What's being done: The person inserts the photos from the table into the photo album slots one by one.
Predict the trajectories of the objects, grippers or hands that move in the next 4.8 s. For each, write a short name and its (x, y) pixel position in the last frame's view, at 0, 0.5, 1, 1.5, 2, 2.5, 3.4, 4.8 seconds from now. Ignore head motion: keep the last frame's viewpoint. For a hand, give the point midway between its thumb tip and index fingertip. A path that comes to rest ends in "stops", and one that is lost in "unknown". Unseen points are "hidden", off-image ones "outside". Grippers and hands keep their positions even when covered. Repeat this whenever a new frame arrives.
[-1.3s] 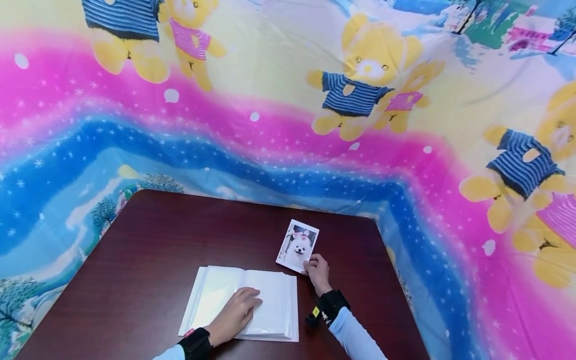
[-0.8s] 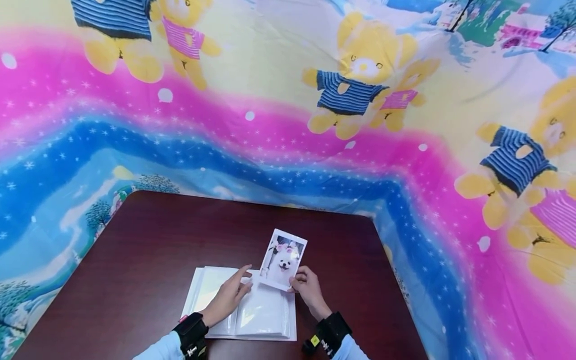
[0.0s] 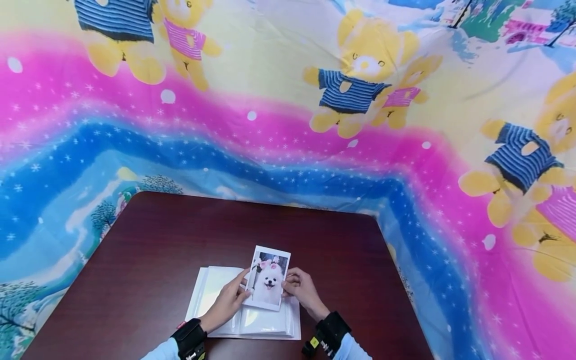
photo of a white puppy: (268, 278) (271, 279) (280, 253) (277, 240) (276, 247) (272, 254) (265, 272) (264, 300)
left hand: (250, 282) (252, 286) (261, 291) (261, 292) (261, 293) (260, 293) (252, 308) (207, 287)
right hand: (283, 282) (289, 269) (296, 244) (296, 239) (295, 241) (288, 240) (275, 250) (276, 296)

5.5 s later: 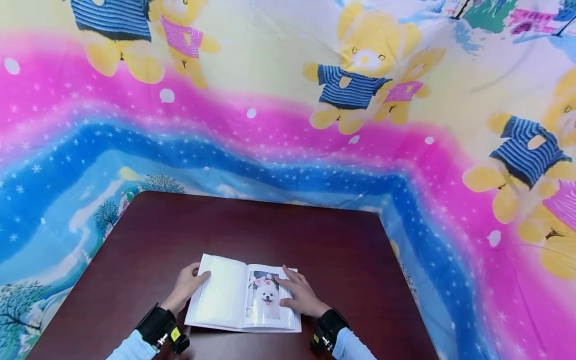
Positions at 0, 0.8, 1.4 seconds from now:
white photo album: (245, 295) (266, 292) (271, 292)
left hand: (208, 270) (271, 287) (277, 297)
right hand: (278, 291) (282, 282) (287, 278)

